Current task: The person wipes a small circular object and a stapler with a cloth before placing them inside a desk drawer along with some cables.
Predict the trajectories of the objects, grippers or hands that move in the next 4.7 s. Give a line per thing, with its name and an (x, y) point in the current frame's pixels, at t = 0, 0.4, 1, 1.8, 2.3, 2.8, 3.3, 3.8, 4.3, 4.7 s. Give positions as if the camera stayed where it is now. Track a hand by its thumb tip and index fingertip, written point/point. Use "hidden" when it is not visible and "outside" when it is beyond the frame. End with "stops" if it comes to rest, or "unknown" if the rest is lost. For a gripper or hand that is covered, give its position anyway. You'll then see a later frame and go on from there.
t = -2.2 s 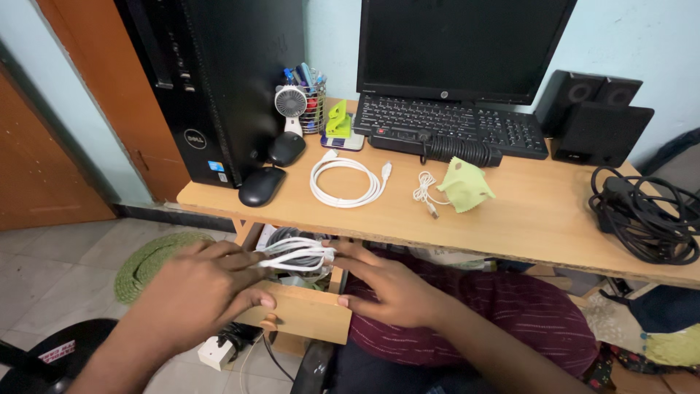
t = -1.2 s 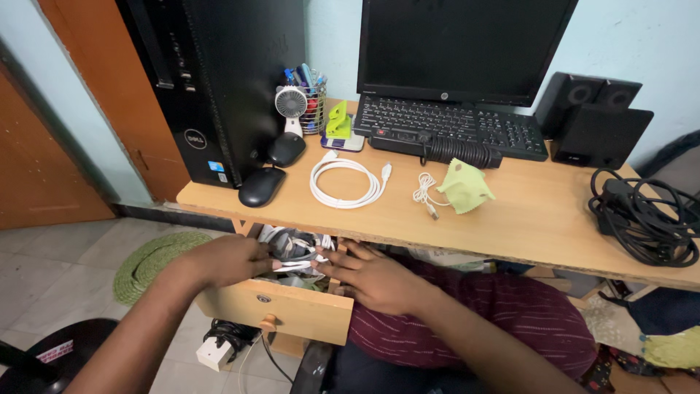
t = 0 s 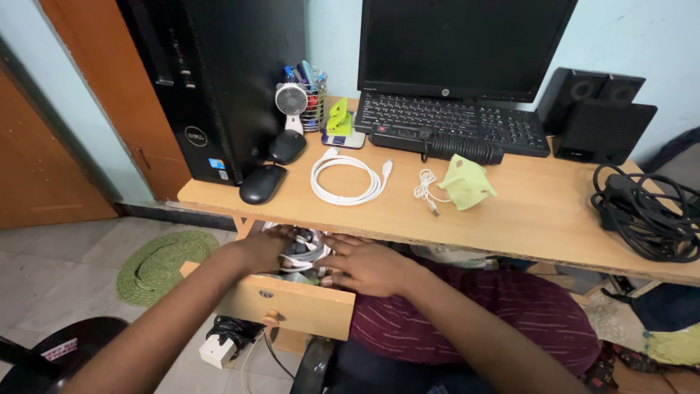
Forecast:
white cable in a round coil: (348, 180) (348, 180) (348, 180) (340, 191) (337, 196) (335, 195) (342, 194) (337, 193) stops
left hand: (287, 266)/(293, 234) (286, 266)/(290, 246) (331, 213)/(327, 185) (337, 220)/(314, 194) (331, 221)/(315, 212) (327, 225)/(334, 202) (335, 227)/(336, 205) (311, 204)/(314, 194) (298, 216)/(323, 197) (297, 221)/(318, 204)
right hand: (329, 283)/(317, 264) (336, 281)/(322, 267) (346, 232)/(340, 196) (371, 193)/(369, 173) (383, 186)/(377, 172) (385, 187)/(381, 171) (383, 193)/(377, 173) (386, 200)/(366, 184) (381, 210)/(357, 198) (373, 222)/(354, 207)

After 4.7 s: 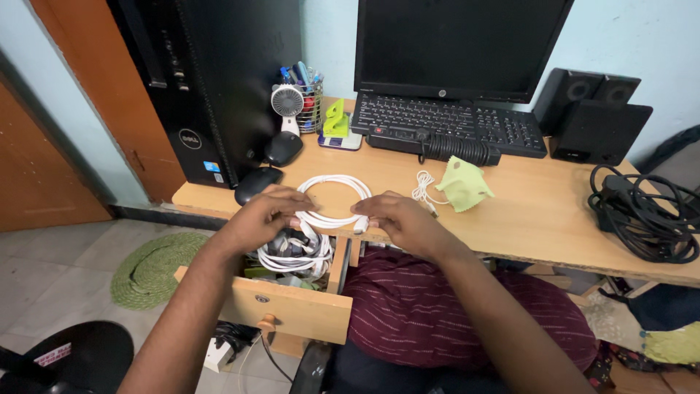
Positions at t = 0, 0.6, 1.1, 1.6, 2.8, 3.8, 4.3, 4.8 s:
white cable in a round coil: (334, 201) (336, 205) (334, 199) (306, 211) (287, 252) (295, 250) stops
left hand: (295, 224)/(315, 207) (303, 237)/(322, 215) (292, 225)/(311, 208) (268, 235)/(282, 216) (249, 272)/(266, 246) (270, 259)/(268, 254) (273, 260)/(268, 252) (286, 259)/(278, 225)
right hand: (371, 225)/(352, 210) (369, 238)/(357, 220) (374, 234)/(352, 217) (361, 247)/(331, 227) (331, 278)/(309, 264) (330, 274)/(314, 261) (328, 292)/(312, 260) (305, 271)/(307, 236)

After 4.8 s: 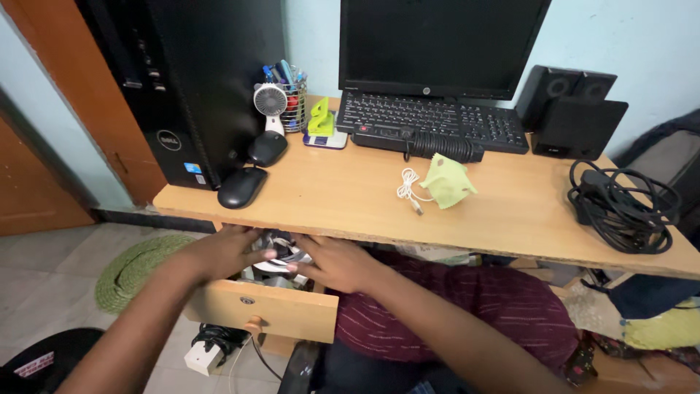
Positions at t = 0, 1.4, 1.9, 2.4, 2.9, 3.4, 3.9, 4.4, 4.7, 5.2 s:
white cable in a round coil: (280, 253) (280, 249) (297, 244) (297, 244) (297, 244) (297, 244) (297, 244) (297, 244) (297, 244) hidden
black cable bundle with adapter: (623, 207) (623, 207) (623, 207) (623, 207) (630, 208) (626, 213) (617, 225) (567, 156) (404, 175) (275, 258)
left hand: (273, 257)/(265, 224) (289, 265)/(279, 222) (298, 261)/(283, 236) (522, 236)/(558, 178) (583, 243)/(620, 194) (585, 245)/(605, 214) (573, 256)/(589, 228) (513, 178)/(533, 161) (350, 209)/(363, 165) (269, 313)/(266, 259)
right hand: (292, 269)/(294, 234) (272, 275)/(290, 225) (372, 280)/(354, 254) (559, 214)/(597, 159) (601, 240)/(631, 209) (598, 250)/(624, 228) (614, 269)/(622, 234) (546, 198)/(568, 175) (384, 207)/(405, 178) (298, 298)/(296, 262)

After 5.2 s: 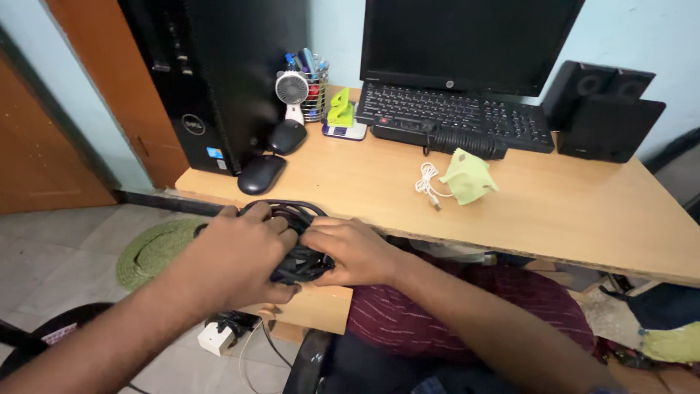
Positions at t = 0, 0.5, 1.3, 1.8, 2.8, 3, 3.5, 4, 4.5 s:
black cable bundle with adapter: (293, 243) (287, 250) (286, 249) (283, 242) (268, 239) (265, 238) (265, 236) (272, 240) (294, 242)
left hand: (284, 296)/(283, 244) (276, 289)/(285, 214) (271, 258)/(271, 220) (270, 244)/(263, 203) (264, 263)/(244, 213) (263, 266)/(252, 218) (267, 244)/(258, 203) (257, 248)/(243, 216) (257, 283)/(254, 216)
right hand: (312, 284)/(312, 249) (321, 286)/(296, 242) (327, 283)/(303, 236) (322, 261)/(301, 226) (293, 276)/(265, 260) (290, 273)/(265, 251) (289, 269)/(264, 240) (306, 264)/(276, 238) (341, 259)/(330, 249)

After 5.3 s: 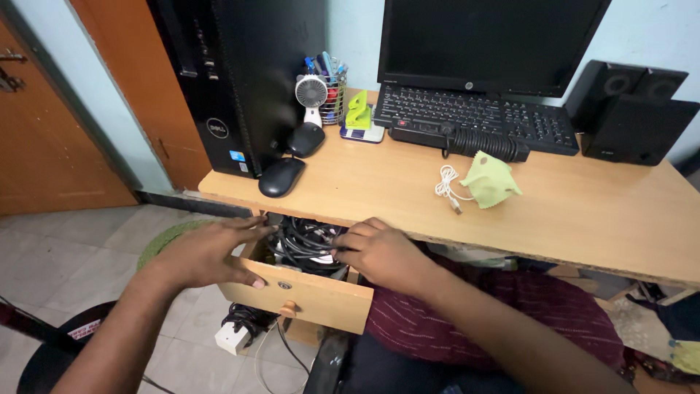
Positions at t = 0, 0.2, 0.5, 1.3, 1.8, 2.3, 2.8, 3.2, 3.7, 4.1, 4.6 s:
wooden desk drawer: (294, 295) (294, 295) (292, 294) (296, 281) (298, 275) (301, 265) (299, 265) (300, 264) (303, 264) (305, 256) (306, 256)
left hand: (262, 290)/(277, 224) (260, 290)/(277, 218) (259, 289)/(252, 184) (263, 275)/(255, 187) (265, 268)/(256, 188) (267, 257)/(250, 192) (265, 260)/(247, 200) (268, 258)/(250, 195) (270, 257)/(250, 194) (274, 247)/(252, 187) (266, 241)/(259, 189)
right hand: (346, 266)/(334, 255) (349, 266)/(336, 256) (343, 299)/(351, 211) (345, 286)/(353, 212) (347, 278)/(352, 211) (348, 267)/(351, 215) (401, 318)/(390, 278) (343, 282)/(345, 217) (343, 270)/(357, 205) (346, 262)/(354, 207) (345, 260)/(351, 207)

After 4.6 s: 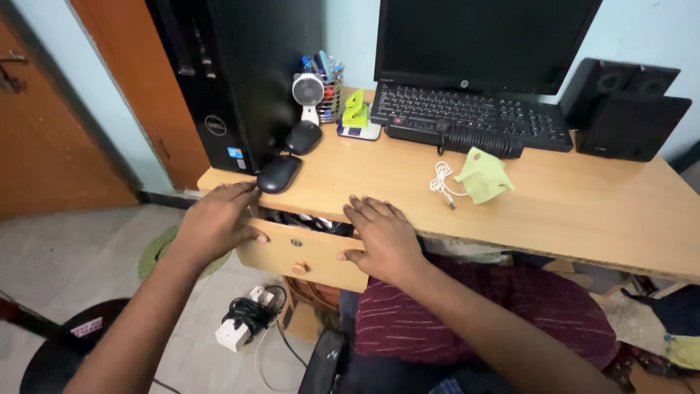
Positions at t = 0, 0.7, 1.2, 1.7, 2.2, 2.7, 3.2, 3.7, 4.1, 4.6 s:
wooden desk drawer: (303, 255) (308, 240) (308, 245) (304, 240) stops
light green cloth: (483, 175) (483, 175) (483, 175) (483, 175) (483, 175) (512, 167) (541, 167) (541, 151) (539, 153) (542, 175)
left hand: (264, 241)/(257, 189) (268, 217)/(253, 190) (270, 227)/(253, 193) (334, 231)/(325, 186) (440, 203)/(429, 159) (478, 193)/(467, 168) (488, 196)/(477, 157) (481, 190)/(467, 170) (480, 191)/(473, 159) (478, 187)/(467, 148)
right hand: (342, 260)/(349, 208) (346, 241)/(347, 210) (345, 247)/(348, 211) (351, 235)/(358, 195) (445, 191)/(451, 157) (478, 180)/(485, 149) (515, 164)/(515, 159) (486, 184)/(478, 171) (487, 184)/(480, 162) (524, 179)/(515, 165)

